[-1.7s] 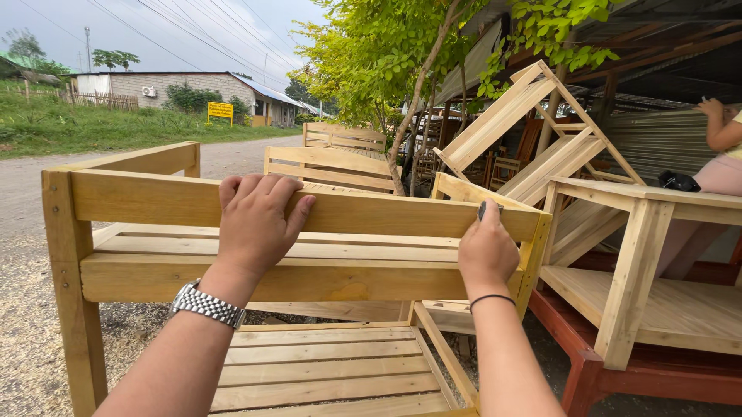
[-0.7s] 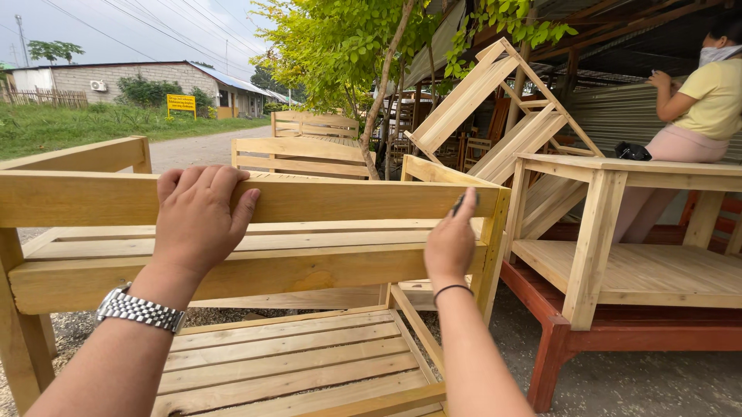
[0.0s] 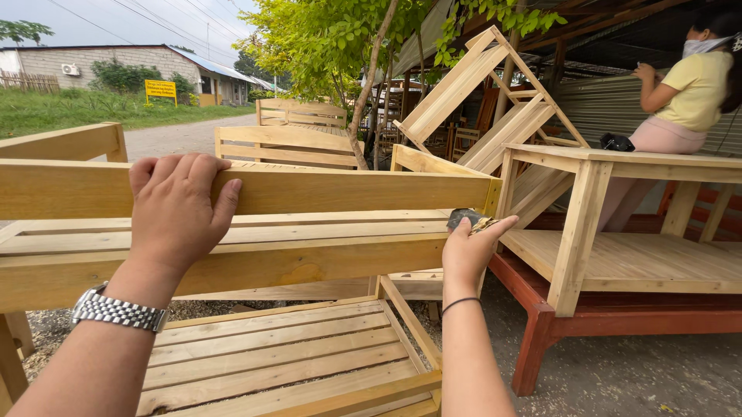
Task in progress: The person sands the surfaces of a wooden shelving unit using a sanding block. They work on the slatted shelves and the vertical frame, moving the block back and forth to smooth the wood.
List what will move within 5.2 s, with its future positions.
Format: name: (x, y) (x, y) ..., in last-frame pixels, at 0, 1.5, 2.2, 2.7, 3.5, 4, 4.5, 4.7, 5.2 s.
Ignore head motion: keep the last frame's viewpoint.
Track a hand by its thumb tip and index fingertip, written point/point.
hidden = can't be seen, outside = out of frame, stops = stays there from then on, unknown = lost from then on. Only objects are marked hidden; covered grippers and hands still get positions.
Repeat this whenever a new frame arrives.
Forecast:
dark folded sandpaper: (467, 221) (435, 211) (428, 216) (431, 214) (434, 217) (393, 215) (402, 215) (326, 180) (414, 183)
left hand: (236, 181)/(222, 170) (251, 187)/(235, 166) (250, 192)/(237, 166) (259, 193)/(242, 166) (260, 198)/(239, 167) (257, 194)/(235, 167) (255, 193)/(234, 167) (256, 188)/(233, 163) (253, 181)/(236, 166)
right hand: (470, 221)/(523, 216) (452, 208)/(449, 199) (434, 211)/(428, 208) (445, 212)/(448, 197) (443, 220)/(450, 204) (391, 218)/(395, 208) (408, 232)/(409, 210) (326, 197)/(342, 148) (395, 178)/(421, 162)

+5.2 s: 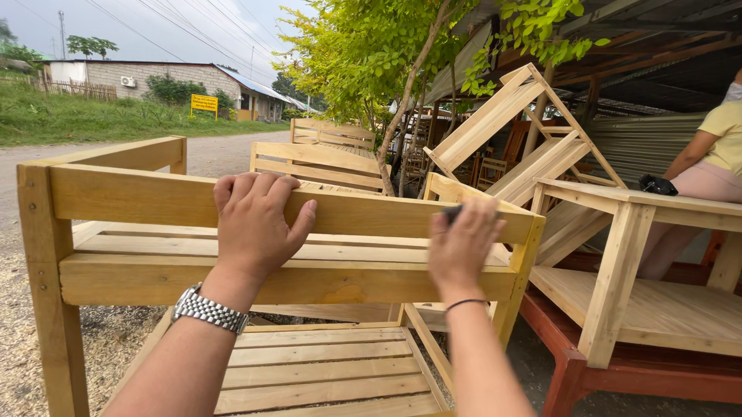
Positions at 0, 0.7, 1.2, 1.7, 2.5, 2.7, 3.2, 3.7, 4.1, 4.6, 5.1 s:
dark folded sandpaper: (454, 214) (308, 201) hidden hidden hidden hidden hidden hidden hidden hidden hidden
left hand: (309, 204)/(294, 188) (150, 237)/(75, 203) (138, 236)/(134, 222) (143, 236)/(141, 222) (151, 233)/(146, 227) (148, 232)/(147, 224) (155, 235)/(151, 232) (162, 232)/(153, 231) (161, 233)/(152, 232) (150, 235)/(144, 233) (148, 234)/(142, 237)
right hand: (437, 209)/(462, 195) (274, 213)/(321, 174) (318, 192)/(346, 179) (301, 189)/(320, 175) (179, 181)/(235, 139) (130, 196)/(148, 135) (151, 178)/(185, 124) (162, 179)/(214, 154) (249, 193)/(271, 145) (205, 214)/(216, 158) (125, 189)/(150, 128)

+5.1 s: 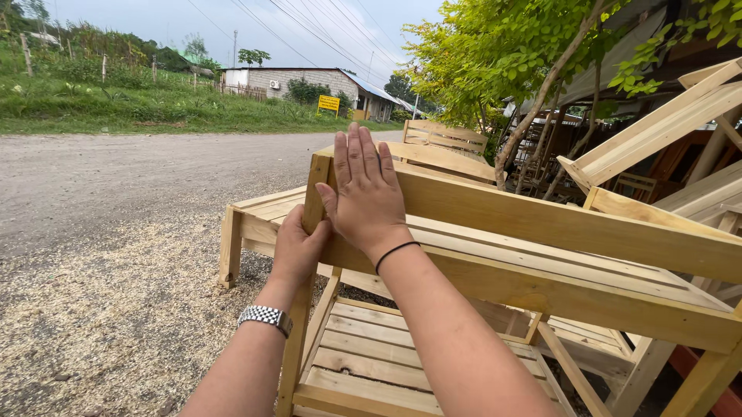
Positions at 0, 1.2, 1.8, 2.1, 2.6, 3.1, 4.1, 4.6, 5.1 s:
dark folded sandpaper: hidden hidden hidden hidden (379, 235) (330, 183) (318, 218) (322, 172) (321, 152)
left hand: (331, 219)/(324, 221) (334, 221)/(328, 218) (335, 221)/(327, 220) (331, 213)/(321, 211) (377, 231)/(383, 229) (321, 204)/(324, 175) (311, 236)/(314, 204) (317, 192)/(319, 165) (309, 172)/(318, 148)
right hand: (327, 182)/(351, 133) (326, 169)/(362, 113) (336, 169)/(361, 118) (515, 209)/(512, 158) (396, 241)/(402, 194) (396, 182)/(407, 160) (392, 189)/(408, 175) (391, 191)/(405, 176) (386, 195)/(400, 177)

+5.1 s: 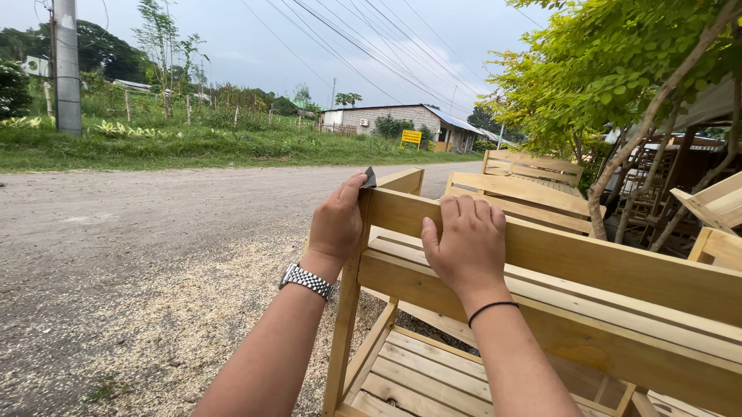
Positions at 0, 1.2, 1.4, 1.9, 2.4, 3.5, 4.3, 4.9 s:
dark folded sandpaper: (368, 180) (422, 201) (393, 189) (447, 201) (480, 199) (450, 235) (525, 237) (443, 205)
left hand: (356, 198)/(365, 176) (407, 209)/(420, 194) (395, 207)/(410, 186) (443, 223)/(460, 203) (462, 200)/(473, 198) (427, 228)/(440, 221) (406, 222)/(415, 209) (384, 209)/(394, 188)
right hand: (428, 222)/(446, 204) (455, 222)/(462, 209) (505, 216)/(526, 229) (517, 218)/(536, 232) (547, 218)/(566, 236) (550, 253)/(531, 237) (536, 237)/(533, 222) (443, 216)/(448, 200)

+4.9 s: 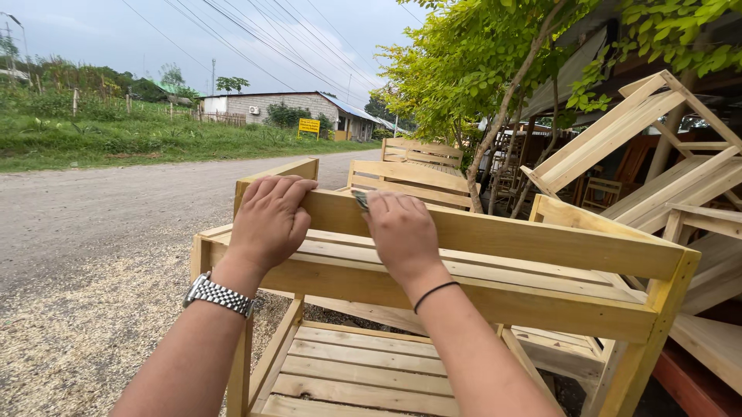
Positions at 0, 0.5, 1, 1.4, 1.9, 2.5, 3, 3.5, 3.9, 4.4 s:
dark folded sandpaper: (363, 199) (338, 193) (379, 194) (573, 227) (609, 232) (660, 239) (667, 246) (704, 242) (676, 249) (654, 269)
left hand: (300, 209)/(309, 185) (318, 213)/(312, 183) (328, 212)/(313, 184) (327, 211)/(311, 186) (394, 206)/(392, 203) (394, 209)/(389, 203) (372, 202)/(366, 208) (381, 197)/(367, 209) (427, 219)/(389, 227) (405, 213)/(368, 222)
right hand: (364, 211)/(367, 194) (354, 200)/(354, 194) (397, 202)/(392, 209) (568, 217)/(562, 225) (607, 226)/(599, 229) (667, 241)/(662, 232) (666, 262)/(666, 240) (712, 257)/(703, 243) (711, 259)/(680, 246) (673, 300)/(667, 259)

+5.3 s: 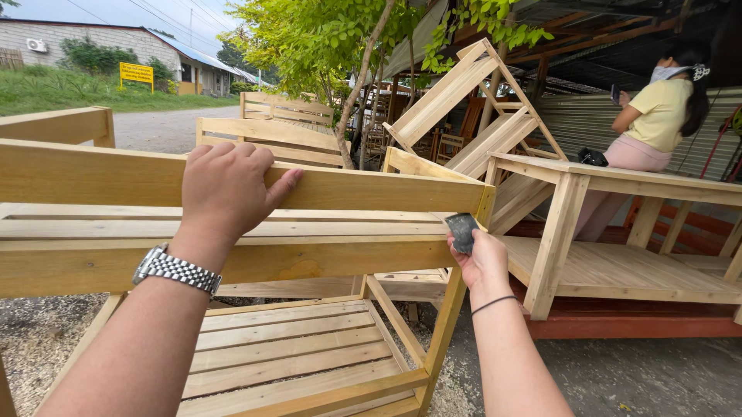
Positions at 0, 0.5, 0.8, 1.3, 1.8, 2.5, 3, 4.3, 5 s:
dark folded sandpaper: (461, 232) (464, 210) (458, 215) (467, 207) (420, 208) (394, 210) (396, 211) (252, 203) (164, 196)
left hand: (298, 171)/(261, 174) (298, 170)/(261, 176) (297, 170)/(261, 176) (298, 167)/(263, 172) (247, 199)/(246, 179) (167, 243)/(155, 236) (173, 248)/(161, 235) (49, 251)/(31, 240) (40, 253)/(45, 238)
right hand: (476, 228)/(461, 225) (486, 205)/(463, 205) (476, 200)/(460, 217) (472, 198)/(456, 201) (424, 204)/(414, 213) (404, 202)/(392, 203) (403, 201)/(390, 204) (253, 193)/(239, 196) (149, 187)/(133, 194)

